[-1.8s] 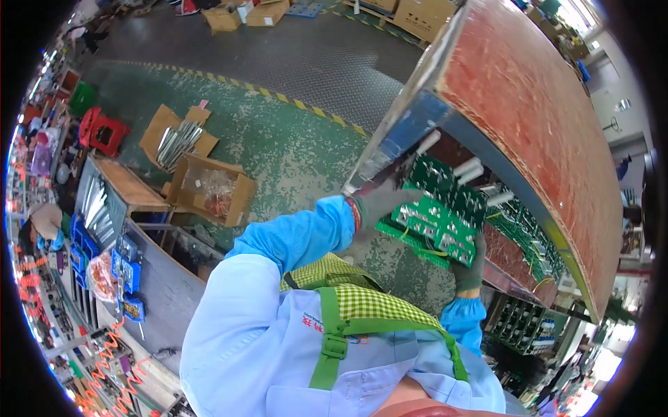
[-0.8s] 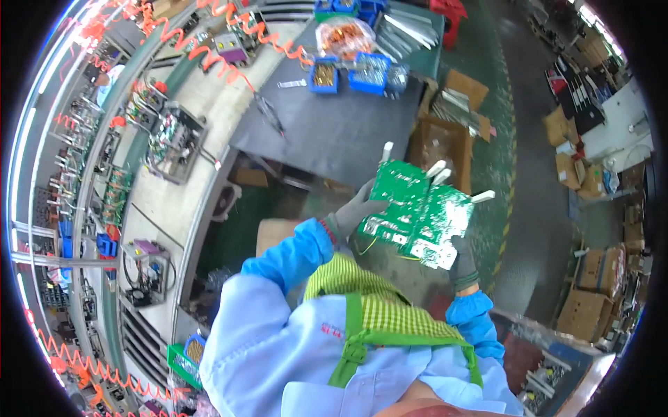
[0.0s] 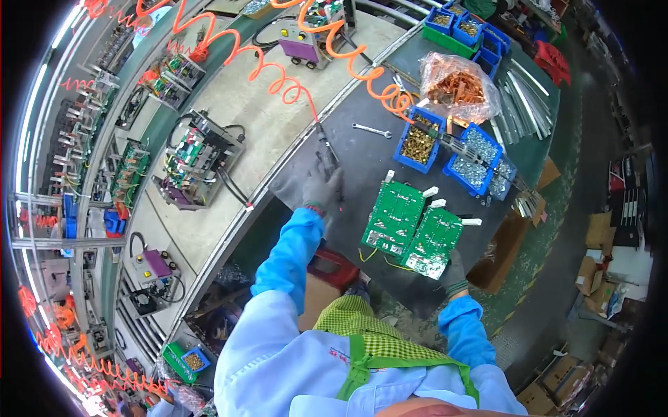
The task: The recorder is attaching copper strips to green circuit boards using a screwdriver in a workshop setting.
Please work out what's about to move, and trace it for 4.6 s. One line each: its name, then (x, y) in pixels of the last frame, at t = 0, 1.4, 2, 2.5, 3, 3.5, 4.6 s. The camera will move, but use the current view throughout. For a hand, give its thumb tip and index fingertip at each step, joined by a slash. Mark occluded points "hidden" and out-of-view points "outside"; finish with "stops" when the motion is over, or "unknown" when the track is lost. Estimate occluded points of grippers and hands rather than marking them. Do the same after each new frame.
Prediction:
first pair of green circuit boards: (413, 229) (340, 137) stops
second pair of green circuit boards: outside outside outside outside outside outside (419, 258)
black pneumatic screwdriver: (329, 162) hidden hidden hidden hidden (287, 159) (287, 159)
left hand: (349, 181)/(333, 165) (425, 100)/(431, 90) outside outside outside outside (384, 242)/(388, 235)
right hand: (449, 249)/(441, 238) (453, 387)/(452, 387) outside outside outside outside (449, 263)/(451, 247)

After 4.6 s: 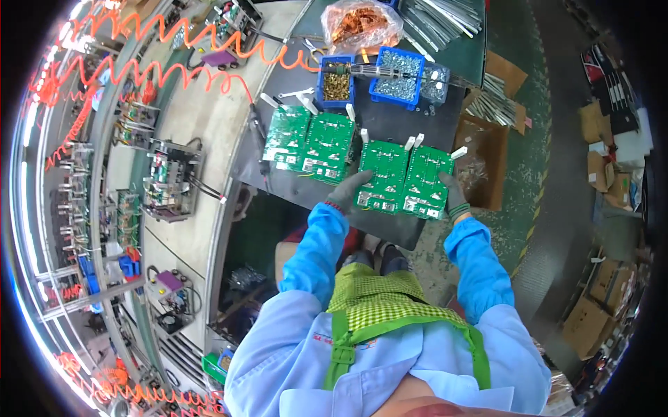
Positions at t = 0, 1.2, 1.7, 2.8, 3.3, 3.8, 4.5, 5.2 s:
first pair of green circuit boards: (309, 143) (311, 140) (322, 146) (309, 137) stops
bunch of copper strips: hidden hidden hidden hidden hidden (391, 37) (388, 16) (378, 172)
left hand: (365, 174)/(370, 169) (287, 155)/(282, 153) (283, 152)/(285, 156) (347, 87)/(366, 73) (342, 91)/(359, 81) (346, 93)/(359, 86) (350, 87)/(357, 86) (339, 85)/(350, 79)
right hand: (438, 177)/(437, 164) (448, 178)/(451, 160) (505, 143)/(509, 132) (388, 19)/(387, 14) (392, 29)/(390, 27) (395, 34)/(393, 30) (375, 9)/(385, 1) (372, 165)/(371, 151)

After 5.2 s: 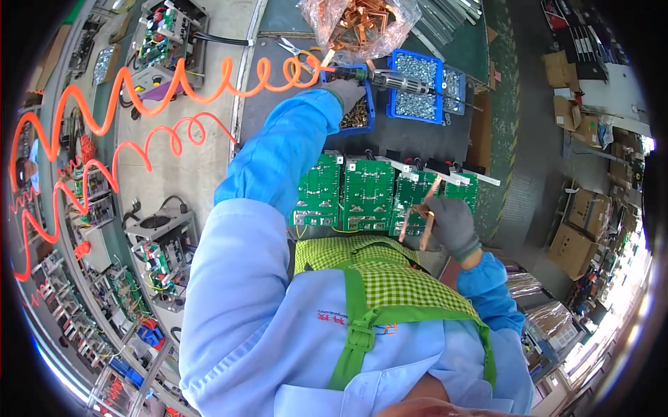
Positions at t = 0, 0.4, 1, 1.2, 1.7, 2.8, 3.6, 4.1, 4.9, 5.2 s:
bunch of copper strips: (423, 211) (412, 204) (416, 198) (418, 198) (411, 225) (425, 216) stops
bent copper strip: hidden hidden hidden hidden (412, 205) (355, 244) (333, 232) (330, 225) (318, 212) (310, 214)
handful of brass bolts: hidden hidden (342, 91) (342, 86) (309, 140) (288, 236) (322, 227) (328, 225) hidden hidden
left hand: (348, 105)/(357, 93) (354, 92)/(354, 83) (352, 86)/(353, 84) (350, 80)/(352, 81) (309, 129)/(329, 128) (280, 228)/(286, 221) (317, 207)/(321, 212) (321, 207)/(328, 213) (327, 212)/(334, 207) (311, 220)/(317, 217)
right hand: (428, 219)/(427, 207) (420, 210)/(411, 189) (423, 218)/(432, 192) (424, 214)/(433, 193) (419, 216)/(424, 206) (363, 260)/(365, 249) (347, 256)/(333, 247) (344, 252)/(333, 243) (333, 249)/(327, 235) (440, 141)/(445, 124)

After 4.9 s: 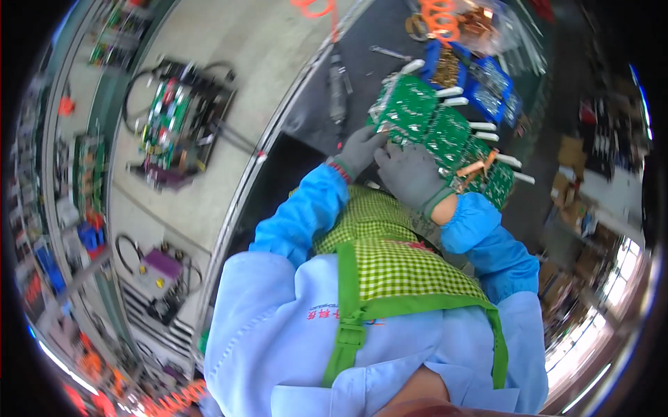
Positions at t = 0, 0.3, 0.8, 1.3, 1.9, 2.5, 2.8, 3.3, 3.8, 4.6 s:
bent copper strip: (382, 131) (363, 137) (356, 149) (353, 151) (352, 152) (359, 150) (361, 150) (367, 152) stops
left hand: (385, 138)/(389, 139) (363, 142)/(367, 144) (359, 137)/(361, 142) (355, 141)/(357, 149) (357, 141)/(359, 148) (362, 140)/(362, 150) (366, 146)/(366, 152) (375, 143)/(376, 150) stops
right hand: (393, 168)/(392, 152) (500, 113)/(503, 105) (498, 98)/(495, 91) (498, 94)/(496, 88) (480, 78)/(478, 69) (500, 70)/(498, 63) (399, 132)/(394, 123) (373, 136)/(371, 129) (383, 134)/(379, 123) (381, 141)/(378, 132)

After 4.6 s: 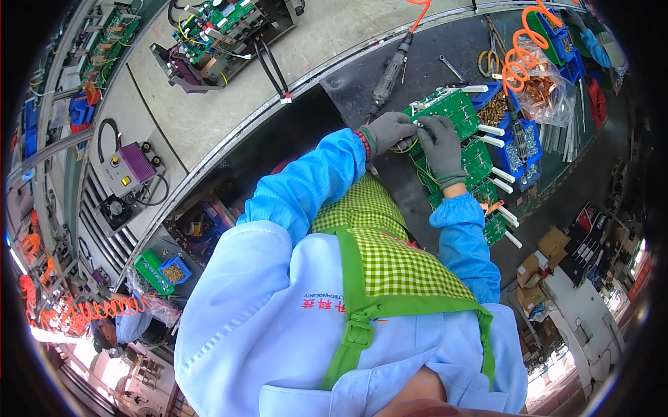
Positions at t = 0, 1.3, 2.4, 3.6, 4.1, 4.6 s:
bent copper strip: (407, 131) (411, 115) (410, 127) stops
bent copper strip: hidden hidden (485, 195) (472, 174) (430, 159) (421, 162)
handful of brass bolts: hidden (384, 126) hidden hidden (412, 157) hidden
left hand: (417, 129)/(415, 137) (401, 115)/(404, 118) (410, 167)/(414, 160) (418, 135)/(423, 140) (416, 141)/(426, 146) (421, 163)/(431, 152)
right hand: (422, 129)/(423, 121) (414, 120)/(419, 121) (489, 198)/(492, 195) (458, 185)/(453, 172) (425, 172)/(428, 162) (423, 174)/(428, 158)

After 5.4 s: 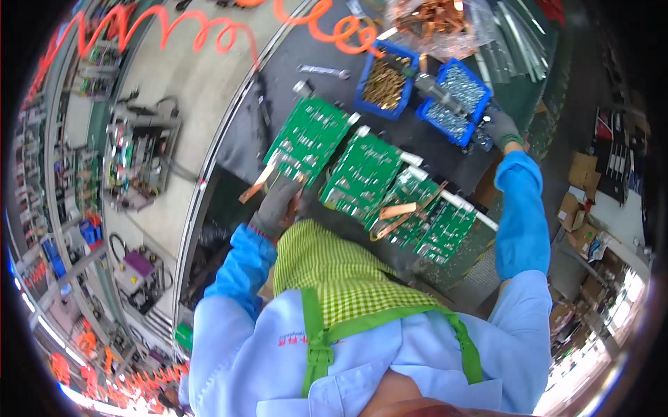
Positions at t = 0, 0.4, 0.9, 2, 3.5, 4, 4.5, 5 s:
bent copper strip: (295, 196) (274, 212) (287, 215) (304, 201) (316, 197) (316, 195) (317, 192) (321, 193)
left hand: (295, 183)/(301, 185) (279, 188)/(285, 191) (289, 188)/(294, 192) (306, 189)/(312, 196) (320, 190)/(326, 190) (320, 188)/(326, 191) (320, 185)/(325, 186) (324, 185)/(329, 186)
right hand: (487, 121)/(485, 111) (475, 116)/(478, 113) (455, 100)/(454, 86) (304, 187)/(305, 176) (312, 178)/(326, 171) (317, 186)/(317, 175) (318, 176)/(318, 168) (316, 174)/(327, 164)

